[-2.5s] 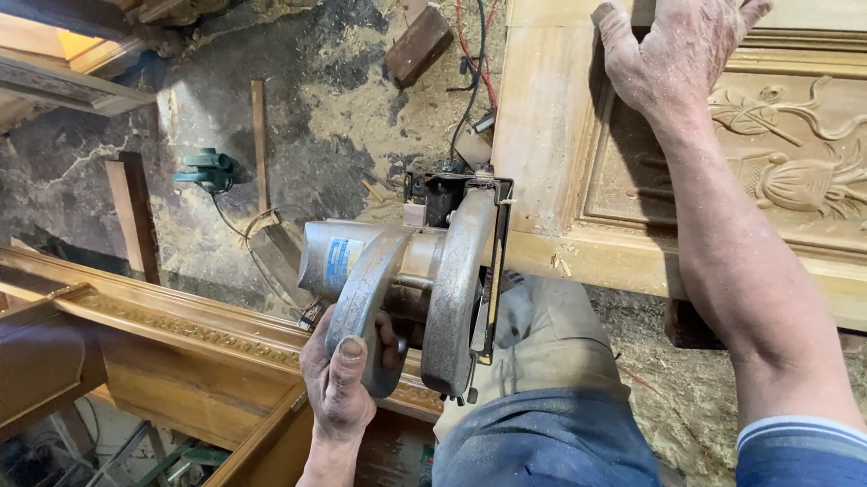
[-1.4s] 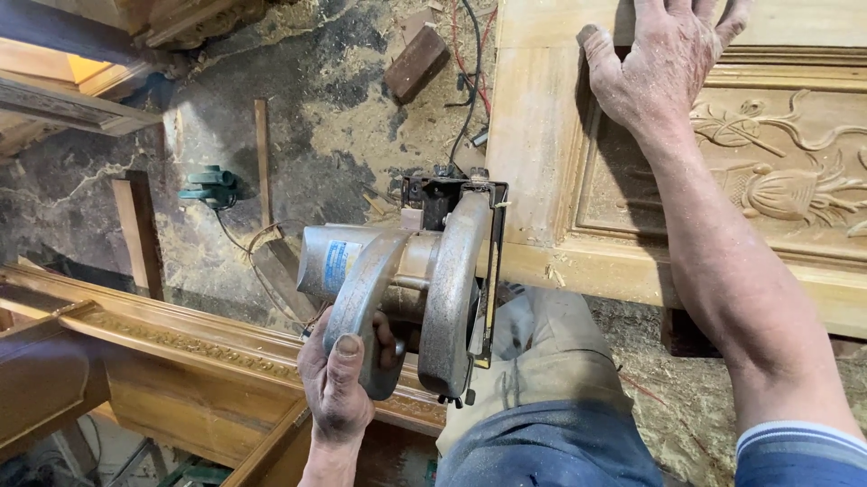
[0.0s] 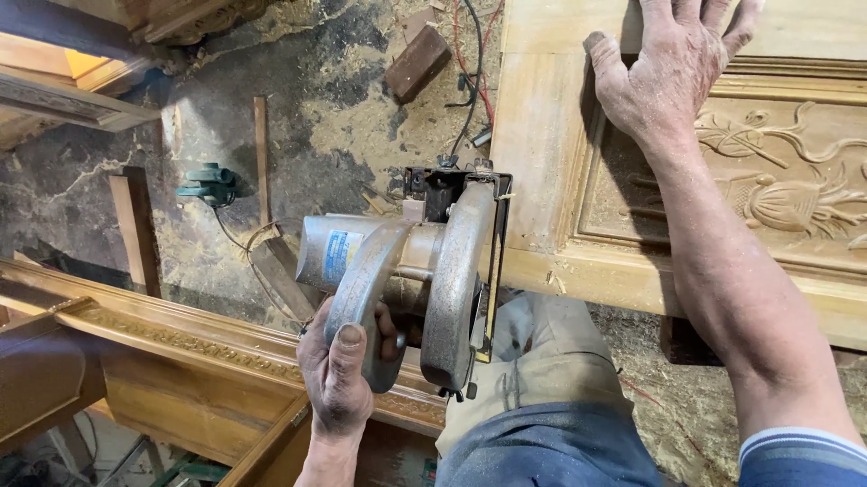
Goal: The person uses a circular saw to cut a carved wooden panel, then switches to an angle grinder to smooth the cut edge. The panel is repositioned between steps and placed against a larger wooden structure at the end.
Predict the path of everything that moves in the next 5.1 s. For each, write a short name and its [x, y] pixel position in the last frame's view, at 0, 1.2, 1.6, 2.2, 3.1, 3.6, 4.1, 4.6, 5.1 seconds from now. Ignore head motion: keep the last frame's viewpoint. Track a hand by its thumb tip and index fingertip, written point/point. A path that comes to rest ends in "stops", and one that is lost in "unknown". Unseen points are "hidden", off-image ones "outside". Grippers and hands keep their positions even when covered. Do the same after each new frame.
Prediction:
silver circular saw: [409, 276] [411, 266] [409, 266] [405, 265] [410, 273] [413, 348] [340, 420] [352, 430] [347, 413]
left hand: [352, 329]/[372, 299] [359, 328]/[372, 303] [381, 318]/[374, 292] [393, 303]/[385, 294] [389, 314]/[387, 298] [399, 409]/[394, 384] [331, 454]/[325, 442] outside/[321, 457] [338, 456]/[321, 442]
right hand: [592, 39]/outside [591, 38]/outside [594, 33]/outside [478, 392]/[465, 382] [566, 258]/[563, 225] [579, 247]/[567, 230] [569, 289]/[570, 214] [426, 333]/[430, 327] [439, 480]/[429, 473]

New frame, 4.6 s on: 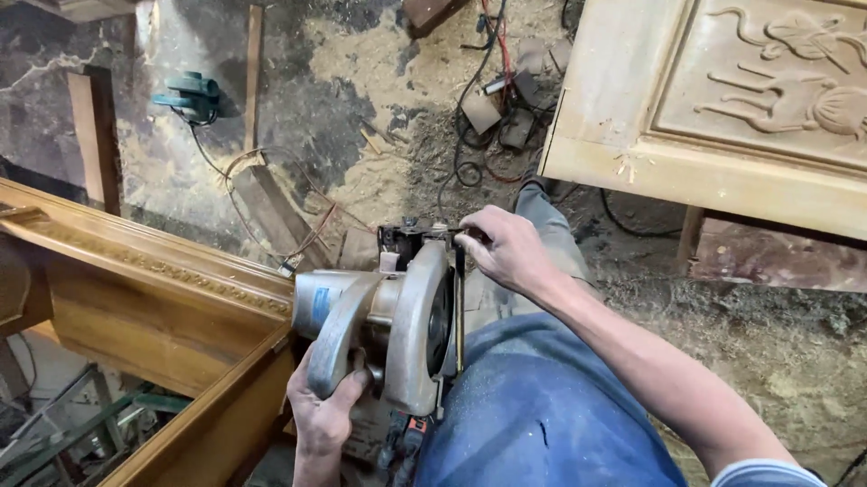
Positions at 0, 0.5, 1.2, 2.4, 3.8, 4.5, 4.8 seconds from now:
silver circular saw: [383, 318] [389, 293] [406, 296] [407, 298] [423, 285] [427, 282] [424, 278]
left hand: [364, 371]/[349, 342] [378, 332]/[362, 318] [411, 361]/[402, 355] [410, 364]/[401, 355] [426, 345]/[418, 328] [427, 343]/[417, 323] [423, 338]/[414, 321]
right hand: [462, 234]/[464, 231] [478, 357]/[464, 354] [485, 219]/[461, 184] [480, 244]/[474, 234] [508, 214]/[515, 223] [506, 229]/[496, 213] [498, 229]/[497, 183]

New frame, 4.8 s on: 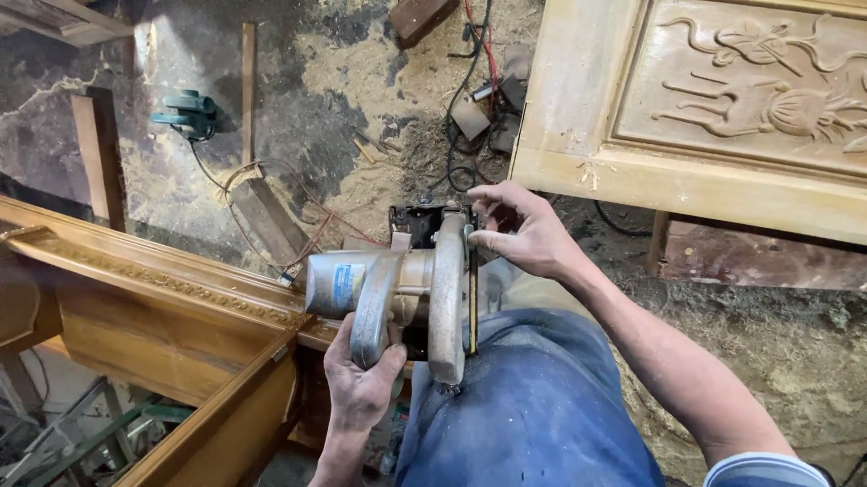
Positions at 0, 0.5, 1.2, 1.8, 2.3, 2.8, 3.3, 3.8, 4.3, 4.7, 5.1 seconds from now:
left hand: [401, 346]/[393, 331] [406, 350]/[398, 339] [409, 354]/[396, 358] [404, 349]/[392, 357] [406, 348]/[396, 353] [397, 335]/[390, 316] [389, 348]/[380, 334] [403, 351]/[389, 359] stops
right hand: [472, 240]/[469, 195] [475, 225]/[462, 208] [480, 238]/[467, 210] [477, 238]/[477, 224] [480, 244]/[467, 229] [463, 377]/[462, 380] [476, 298]/[449, 302] [470, 228]/[457, 207] [469, 220]/[468, 218] stops

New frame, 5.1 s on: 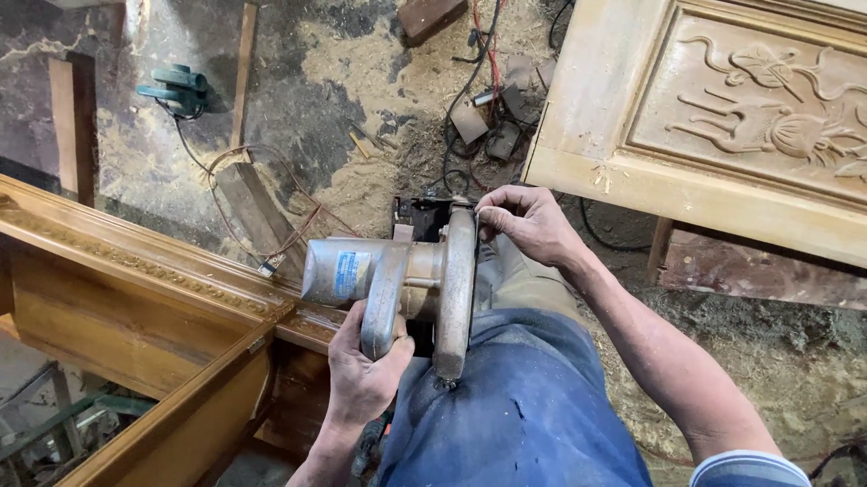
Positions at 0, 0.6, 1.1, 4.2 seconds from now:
left hand: [408, 335]/[395, 342] [405, 335]/[397, 335] [388, 329]/[384, 309] unknown
right hand: [480, 210]/[477, 216] [481, 211]/[480, 211] [616, 159]/[611, 165] [771, 87]/[774, 100]

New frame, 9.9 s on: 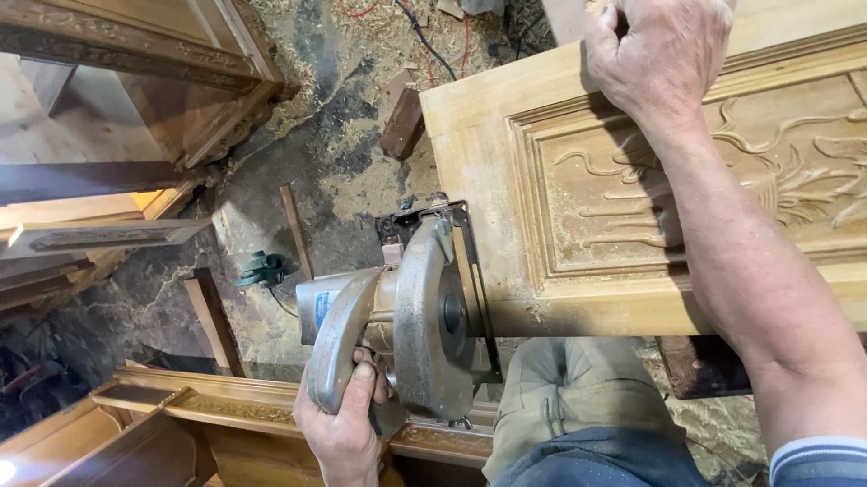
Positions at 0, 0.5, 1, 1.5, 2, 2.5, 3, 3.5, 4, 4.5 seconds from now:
silver circular saw: [397, 315] [395, 308] [393, 304] [390, 298] [386, 291] [384, 287] [379, 278] [377, 270] [375, 265] [376, 262]
left hand: [368, 363]/[365, 355] [366, 358]/[352, 334] [365, 352]/[351, 327] [362, 344]/[351, 319] [358, 336]/[356, 319] [357, 329]/[353, 318] [354, 320]/[351, 307] [351, 309]/[351, 298] [349, 300]/[349, 291] [350, 294]/[347, 284]
right hand: [612, 13]/[637, 37] [614, 15]/[630, 20] [614, 16]/[632, 17] [620, 13]/[633, 20] [618, 18]/[635, 17] [628, 15]/[651, 40] [625, 16]/[651, 34] [626, 15]/[649, 36] [618, 17]/[636, 19] [615, 22]/[633, 23]

